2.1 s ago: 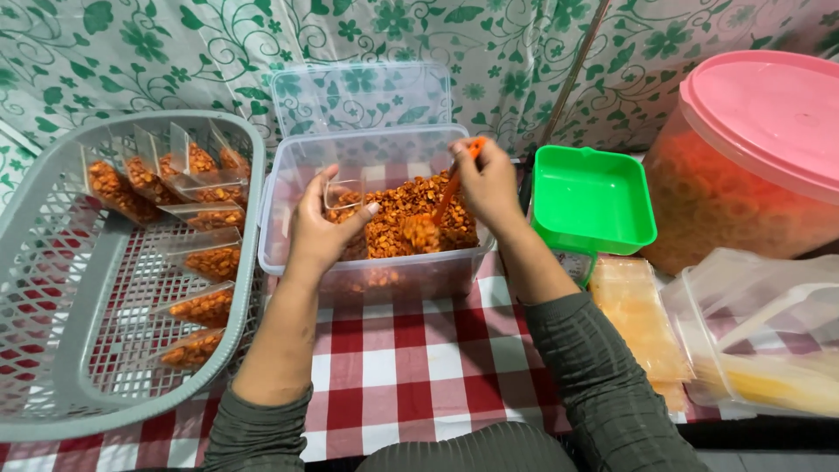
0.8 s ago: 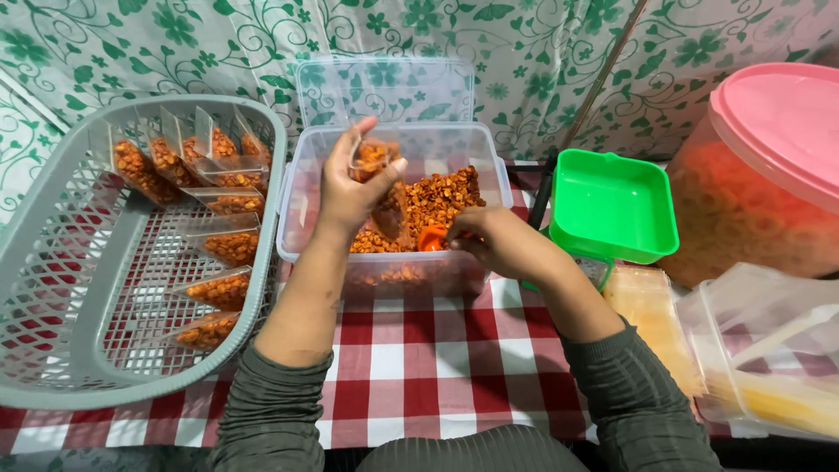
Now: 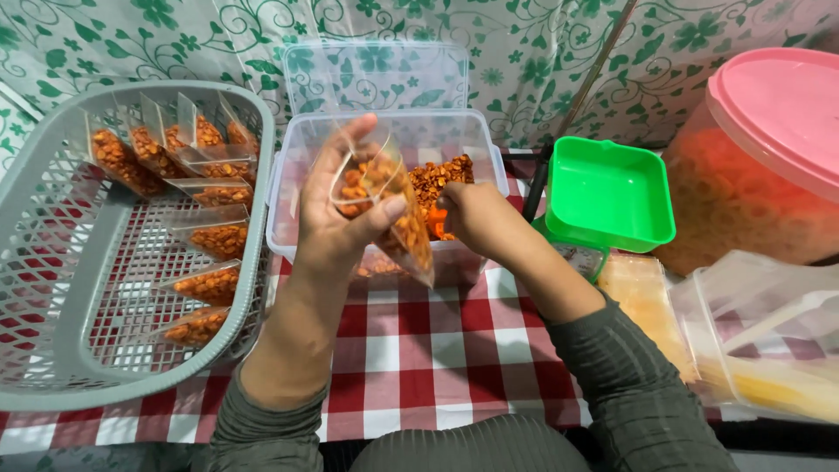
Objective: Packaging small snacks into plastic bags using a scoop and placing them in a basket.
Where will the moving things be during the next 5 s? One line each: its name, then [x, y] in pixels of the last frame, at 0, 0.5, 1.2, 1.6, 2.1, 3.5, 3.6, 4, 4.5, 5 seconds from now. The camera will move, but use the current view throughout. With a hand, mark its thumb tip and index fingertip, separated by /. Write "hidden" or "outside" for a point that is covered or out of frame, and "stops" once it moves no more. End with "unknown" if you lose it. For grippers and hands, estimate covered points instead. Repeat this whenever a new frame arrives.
orange plastic scoop: [439, 220] [447, 210] [457, 215] stops
small clear zip bag of snacks: [383, 203] [408, 266] [482, 303] [515, 309] [652, 144] [599, 57] [541, 77] [512, 115] [500, 123] [501, 120]
left hand: [404, 205]/[367, 118] [428, 279]/[402, 190] [500, 322]/[469, 264] [489, 353]/[489, 274] [481, 310]/[479, 275] [478, 304]/[475, 273] stops
right hand: [443, 204]/[446, 208] [461, 226]/[462, 218] [472, 361]/[498, 247] [489, 332]/[525, 274] [659, 129]/[695, 86] [572, 99]/[574, 54] [537, 115]/[508, 58] [485, 142]/[452, 119] stops

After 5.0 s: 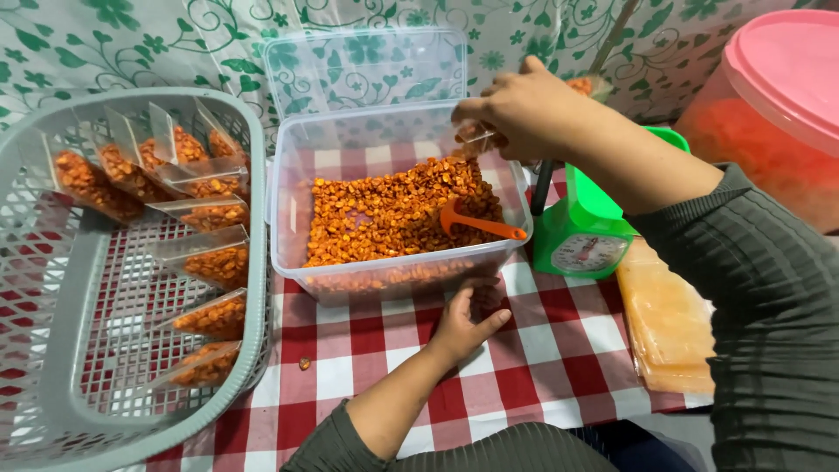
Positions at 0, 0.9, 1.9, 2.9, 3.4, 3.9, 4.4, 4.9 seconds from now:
small clear zip bag of snacks: [524, 115] [593, 281] [513, 320] [512, 320] [517, 322] stops
left hand: [505, 316]/[498, 283] [508, 317]/[500, 282] [527, 325]/[511, 284] [516, 321]/[517, 312] [516, 322]/[513, 316] stops
right hand: [509, 137]/[464, 119] [609, 261]/[624, 194] [546, 347]/[517, 273] [523, 330]/[522, 314] [517, 327]/[521, 315] stops

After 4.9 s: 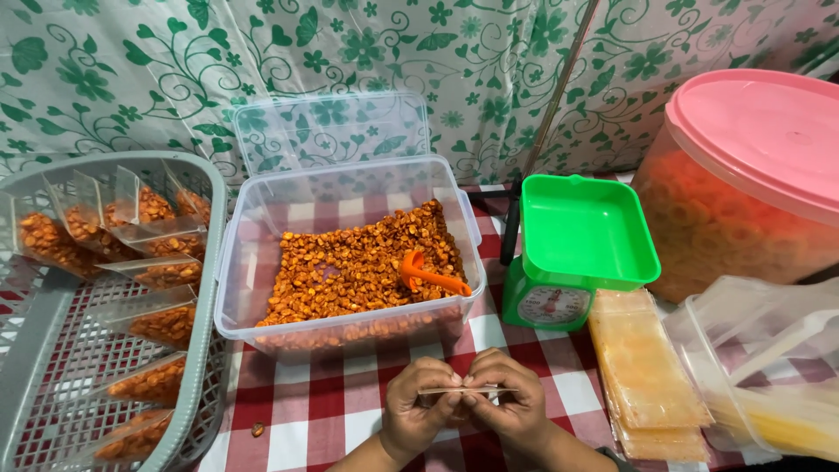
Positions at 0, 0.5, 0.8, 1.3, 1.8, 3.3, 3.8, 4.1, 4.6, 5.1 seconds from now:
right hand: [464, 401]/[467, 389] [466, 400]/[470, 394] [465, 399]/[469, 395] [465, 402]/[468, 396] [466, 405]/[469, 400] [470, 405]/[470, 399] [468, 409]/[471, 402] [468, 412]/[471, 404] [469, 409]/[472, 402] [473, 412]/[485, 399]

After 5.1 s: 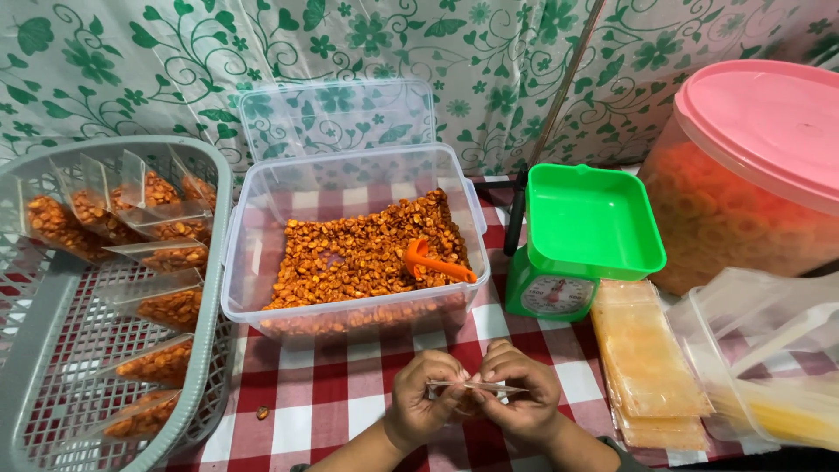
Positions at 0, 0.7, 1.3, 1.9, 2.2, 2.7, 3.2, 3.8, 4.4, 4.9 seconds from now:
right hand: [475, 396]/[488, 383] [473, 395]/[487, 383] [473, 395]/[488, 388] [478, 400]/[495, 363] stops

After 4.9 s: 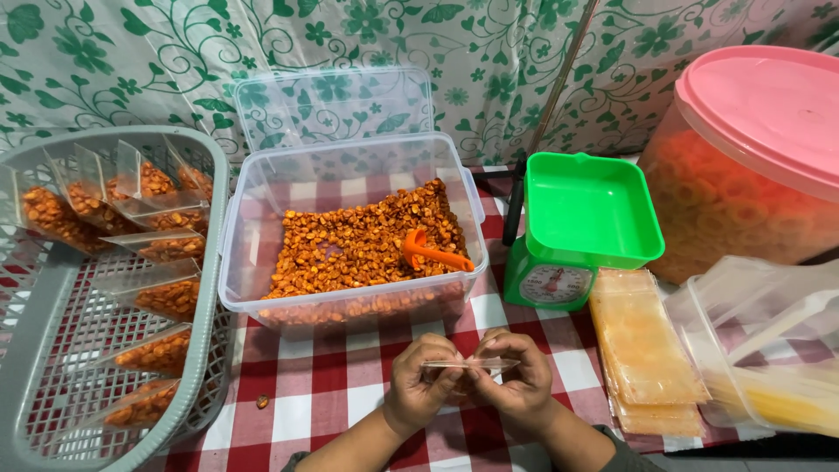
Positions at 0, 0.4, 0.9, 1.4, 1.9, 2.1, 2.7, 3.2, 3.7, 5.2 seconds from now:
left hand: [462, 373]/[457, 362] [463, 373]/[457, 364] [463, 374]/[458, 366] [463, 373]/[456, 366] [463, 373]/[457, 366] [464, 372]/[458, 367] [464, 373]/[460, 369] [465, 372]/[459, 362] [469, 377]/[463, 370] [445, 358]/[443, 353]
right hand: [469, 375]/[487, 348] [468, 374]/[488, 346] [470, 375]/[488, 354] [472, 376]/[489, 352] [470, 377]/[487, 357] [469, 378]/[488, 358] [469, 381]/[489, 363] [474, 372]/[496, 351] [475, 381]/[484, 360] [488, 367]/[500, 362]

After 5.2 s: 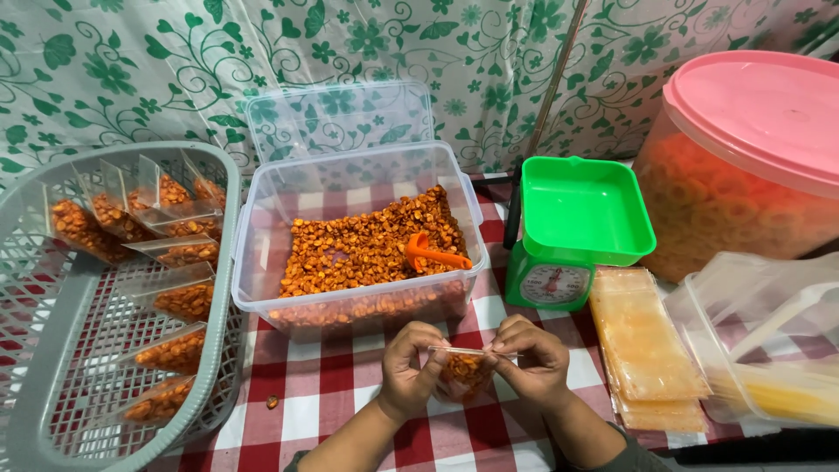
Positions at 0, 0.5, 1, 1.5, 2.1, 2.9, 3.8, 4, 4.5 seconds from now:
left hand: [446, 352]/[444, 348] [442, 348]/[440, 344] [439, 345]/[439, 342] [440, 344]/[438, 340] [439, 344]/[437, 342] [439, 344]/[439, 341] [438, 344]/[436, 342] [438, 341]/[435, 341] [433, 337]/[433, 336]

